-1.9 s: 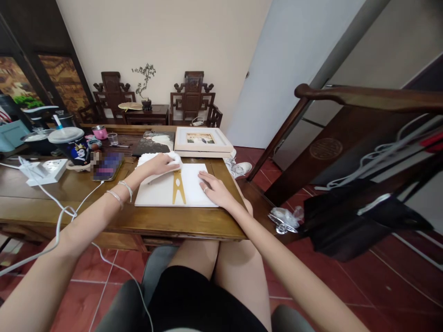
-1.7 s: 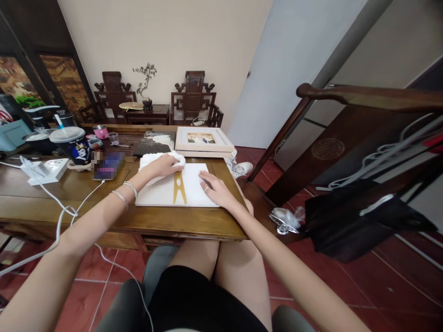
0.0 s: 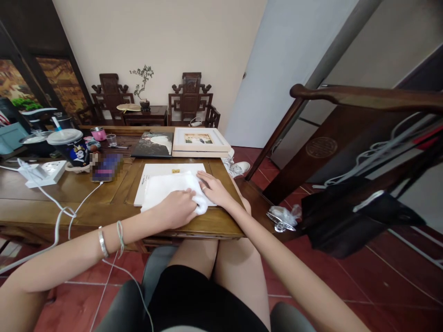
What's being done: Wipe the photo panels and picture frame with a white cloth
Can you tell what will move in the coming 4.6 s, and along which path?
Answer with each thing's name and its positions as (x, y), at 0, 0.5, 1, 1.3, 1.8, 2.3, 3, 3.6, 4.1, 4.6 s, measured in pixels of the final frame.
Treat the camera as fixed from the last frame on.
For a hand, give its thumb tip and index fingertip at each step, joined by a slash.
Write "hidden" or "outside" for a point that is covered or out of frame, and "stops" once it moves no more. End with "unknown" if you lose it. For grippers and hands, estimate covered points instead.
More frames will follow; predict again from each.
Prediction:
white cloth: (173, 192) (173, 172) (188, 194) (180, 204) (176, 169) (177, 168) (170, 168) (174, 165) (172, 175) (175, 184)
left hand: (195, 211)/(190, 209) (193, 185)/(190, 182) (207, 223)/(202, 220) (199, 232)/(193, 230) (191, 179)/(193, 177) (187, 176)/(190, 179) (175, 178)/(179, 182) (180, 180)/(187, 182) (178, 188)/(183, 192) (182, 192)/(187, 196)
right hand: (199, 183)/(193, 175) (199, 183)/(191, 174) (208, 170)/(201, 166) (206, 172)/(198, 170) (202, 181)/(195, 170) (202, 182)/(191, 176) stops

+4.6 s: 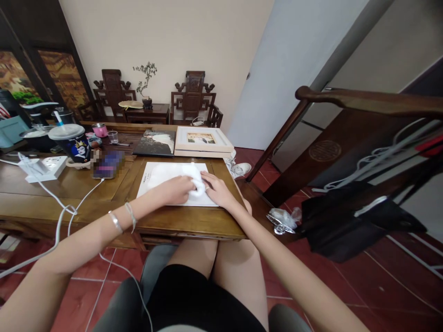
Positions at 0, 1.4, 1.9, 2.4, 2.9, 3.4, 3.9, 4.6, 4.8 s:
white cloth: (177, 183) (150, 170) (148, 168) (145, 183) (148, 163) (140, 192) (152, 162) (178, 166) (192, 171)
left hand: (184, 192)/(189, 196) (154, 183)/(159, 188) (151, 183)/(156, 188) (145, 200)/(153, 208) (149, 175)/(153, 178) (136, 213)/(146, 221) (159, 175)/(167, 179) (187, 177)/(196, 175) (201, 187)/(208, 189)

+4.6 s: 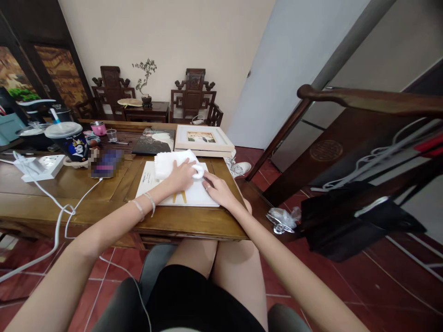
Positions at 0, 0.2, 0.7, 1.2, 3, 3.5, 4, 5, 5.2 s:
white cloth: (177, 166) (191, 171) (146, 180) (129, 183) (138, 188) (145, 205) stops
white photo panel with couple portrait and gold stand: (176, 185) (176, 185) (176, 185) (178, 186) (212, 142) (169, 159) (128, 176) (121, 169) (118, 162)
dark wedding photo panel: (154, 141) (154, 141) (154, 141) (154, 141) (154, 141) (154, 141) (154, 141) (152, 142) (144, 136)
left hand: (187, 177)/(196, 175) (201, 187)/(208, 189) (148, 198)/(160, 204) (160, 205)/(151, 197) (150, 204)/(150, 210) (155, 216)/(157, 186) (131, 190)/(134, 184) (129, 184)/(133, 172) (130, 174)/(133, 162)
right hand: (204, 182)/(196, 174) (216, 170)/(211, 163) (198, 182)/(190, 175) (166, 211)/(167, 189) (236, 168)/(231, 160) (193, 145)/(187, 144) (161, 169)/(156, 169) (159, 152)/(154, 148) (155, 143)/(150, 140)

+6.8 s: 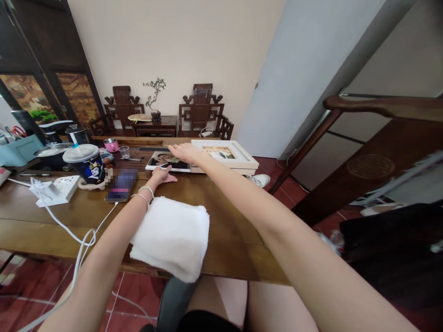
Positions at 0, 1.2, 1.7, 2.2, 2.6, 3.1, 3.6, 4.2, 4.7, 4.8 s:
white cloth: (172, 235) (172, 235) (172, 235) (172, 235) (165, 224) (183, 181) (172, 197) (162, 198) (162, 195) (162, 192)
dark wedding photo panel: (158, 148) (152, 130) (211, 182) (285, 243) (296, 240) (258, 231) (222, 211) (208, 211) stops
left hand: (173, 167)/(170, 168) (140, 142)/(140, 138) unknown
right hand: (178, 152)/(171, 150) (212, 135)/(206, 126) (265, 150)/(244, 158) (319, 220)/(307, 203) (330, 223)/(317, 211) (285, 210)/(279, 204) (242, 196)/(239, 193) (233, 196)/(232, 193) (229, 197)/(231, 188) (224, 202)/(224, 191)

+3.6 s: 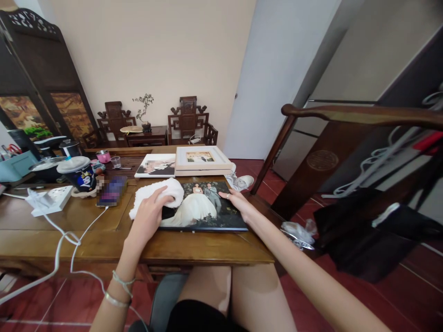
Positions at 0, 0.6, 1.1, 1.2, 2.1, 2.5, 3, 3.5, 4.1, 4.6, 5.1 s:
white cloth: (156, 197) (149, 199) (149, 197) (150, 194) (148, 199) (151, 197) (151, 186) (155, 211) (152, 185) (147, 230) (161, 185)
dark wedding photo panel: (195, 205) (185, 206) stops
left hand: (158, 207)/(172, 201) (163, 207)/(167, 202) (159, 207)/(167, 200) (160, 205)/(167, 199) (147, 217)/(162, 216) (151, 211)/(163, 211) (159, 197)/(162, 197) (161, 230)/(169, 231) (161, 198)/(161, 197) (150, 256)/(159, 259) (174, 192)/(176, 192)
right hand: (217, 193)/(216, 191) (210, 193)/(211, 191) (207, 195)/(210, 187) (203, 200)/(204, 190) (201, 204)/(201, 192) stops

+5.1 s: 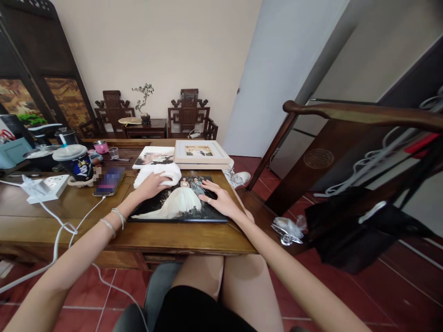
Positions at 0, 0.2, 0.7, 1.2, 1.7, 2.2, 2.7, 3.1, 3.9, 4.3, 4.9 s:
white cloth: (158, 176) (163, 186) (170, 193) (175, 177) (173, 206) (178, 175) (177, 212) (187, 185) (175, 203) (198, 171) (169, 176)
left hand: (171, 184)/(173, 184) (173, 201)/(178, 198) (182, 207)/(188, 207) (185, 192)/(189, 189) (182, 227)/(189, 226) (190, 187)/(192, 184) (186, 232)/(192, 230) (192, 199)/(205, 199) (182, 220)/(193, 221) (203, 179)/(210, 182) (172, 187)/(183, 189)
right hand: (199, 196)/(198, 185) (200, 195)/(198, 185) (199, 195)/(197, 185) (199, 195)/(197, 185) (200, 195)/(197, 185) (206, 191)/(200, 182) (207, 191)/(199, 183) (214, 180)/(206, 175) (203, 194)/(199, 185) stops

